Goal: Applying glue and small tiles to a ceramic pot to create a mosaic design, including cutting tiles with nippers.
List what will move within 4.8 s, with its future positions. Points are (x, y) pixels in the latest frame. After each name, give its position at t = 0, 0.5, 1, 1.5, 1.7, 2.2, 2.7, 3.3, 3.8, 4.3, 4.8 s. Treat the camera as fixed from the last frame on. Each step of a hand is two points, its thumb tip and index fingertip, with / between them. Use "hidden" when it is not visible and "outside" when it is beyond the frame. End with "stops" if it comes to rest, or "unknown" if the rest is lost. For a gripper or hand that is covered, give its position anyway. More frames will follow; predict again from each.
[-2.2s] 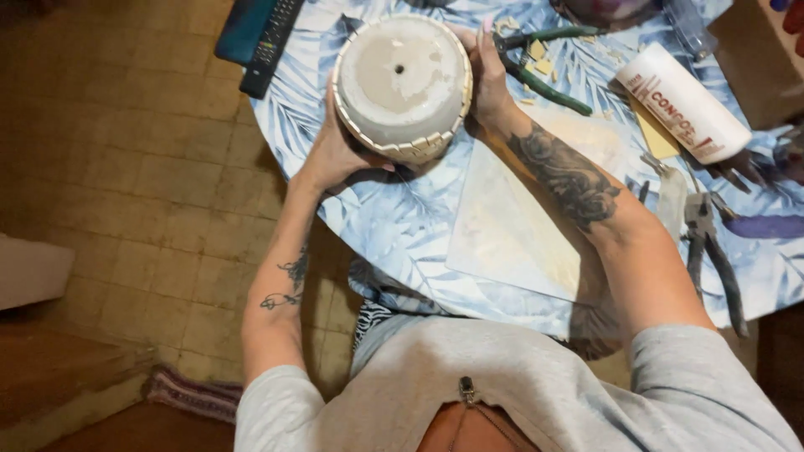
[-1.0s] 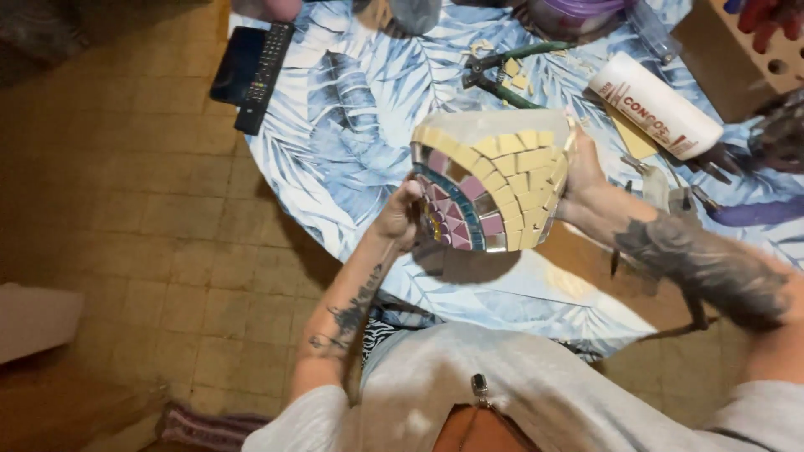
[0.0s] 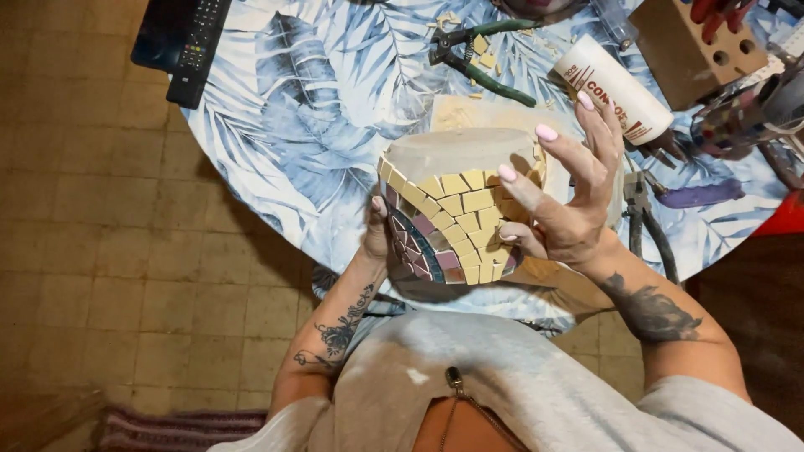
right hand: (505, 240)/(503, 172) (507, 235)/(489, 173) (506, 233)/(489, 177) (562, 201)/(578, 166) (511, 254)/(559, 177) (511, 253)/(524, 180) (514, 251)/(500, 192) (508, 251)/(525, 206) (516, 252)/(518, 204) (591, 221)/(600, 134) (520, 257)/(524, 192)

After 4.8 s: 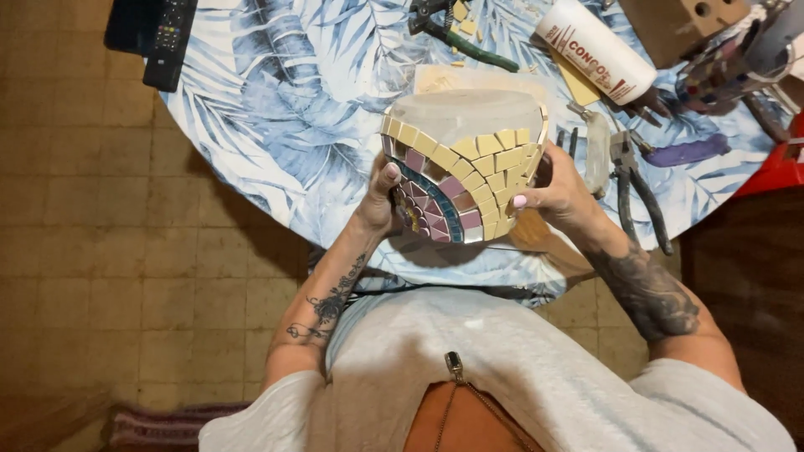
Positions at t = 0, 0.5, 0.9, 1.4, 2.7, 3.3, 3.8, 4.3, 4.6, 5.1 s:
mosaic ceramic pot: (462, 166) (431, 115) (410, 113) (363, 71) (311, 38) (312, 62) stops
left hand: (392, 166)/(400, 142) (305, 81)/(404, 61) (295, 81)/(388, 55) (223, 30)/(332, 32) outside (156, 11)/outside (269, 150)/(239, 111) (412, 169)/(414, 142) (402, 150)/(412, 127) (392, 148)/(404, 125)
right hand: (501, 204)/(504, 142) (470, 152)/(473, 102) (432, 148)/(448, 84) (401, 113)/(407, 45) (338, 117)/(363, 9) (458, 16)/outside (476, 20)/(480, 30) (463, 17)/(470, 30) (411, 140)/(403, 117) (406, 136)/(402, 111)

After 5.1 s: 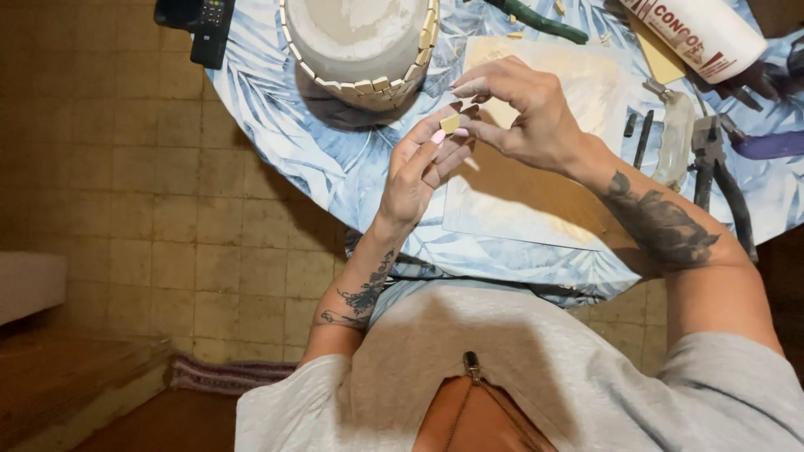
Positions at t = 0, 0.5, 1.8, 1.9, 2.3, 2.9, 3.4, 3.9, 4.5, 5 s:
small yellow tile: (450, 123) (445, 130) (403, 85) (394, 80) (387, 79) (385, 78) (386, 78) (387, 80) hidden hidden
left hand: (441, 135)/(454, 108) (438, 140)/(447, 109) (383, 137)/(394, 121) (378, 139)/(378, 123) (359, 129)/(354, 114) (366, 129)/(360, 114) (366, 129)/(357, 114) (363, 135)/(357, 118) (415, 160)/(409, 142) (484, 142)/(481, 117)
right hand: (457, 122)/(455, 94) (445, 134)/(451, 121) (411, 85)/(410, 68) (404, 77)/(401, 63) (398, 81)/(391, 64) (393, 78)/(390, 66) (392, 78)/(390, 64) (392, 82)/(395, 68) (491, 50)/(505, 40) outside

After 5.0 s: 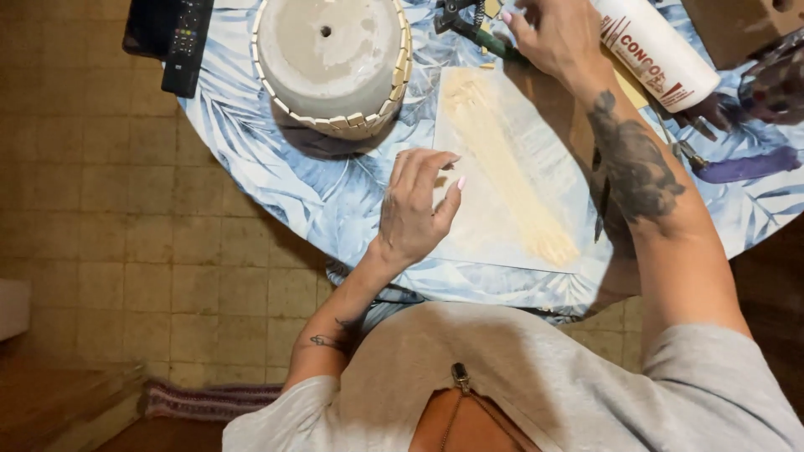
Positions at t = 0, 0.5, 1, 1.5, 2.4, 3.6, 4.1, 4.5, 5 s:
small yellow tile: hidden hidden (395, 123) (392, 149) (369, 116) (361, 116) (359, 118) (361, 120) (384, 155)
left hand: (458, 180)/(454, 156) (439, 182)/(434, 160) (398, 171)/(396, 155) (383, 159)/(401, 159) (357, 169)/(384, 161) (354, 172)/(382, 168) (354, 175)/(381, 168) (353, 176)/(380, 170) (378, 164)/(379, 148)
right hand: (506, 14)/(528, 19) (512, 8)/(516, 11) (405, 123)/(403, 116) (391, 140)/(386, 136) (378, 111)/(369, 99) (370, 118)/(361, 102) (370, 121)/(363, 103) (370, 120)/(368, 106) (396, 157)/(380, 139)

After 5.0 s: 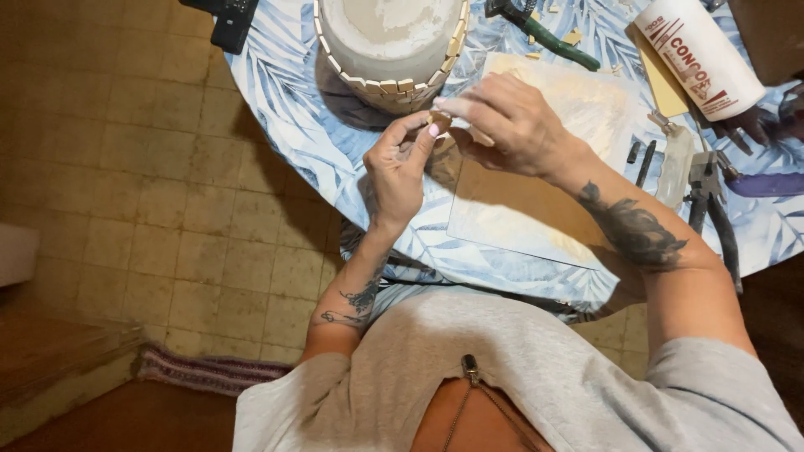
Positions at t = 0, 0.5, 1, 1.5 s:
small yellow tile: (438, 121) (437, 98) (428, 81) (422, 80)
left hand: (432, 129)/(433, 115) (421, 131)/(420, 111) (409, 134)/(411, 117) (415, 133)/(418, 114)
right hand: (448, 126)/(441, 102) (448, 99)/(451, 84) (434, 92)/(437, 72) (431, 79)/(434, 69)

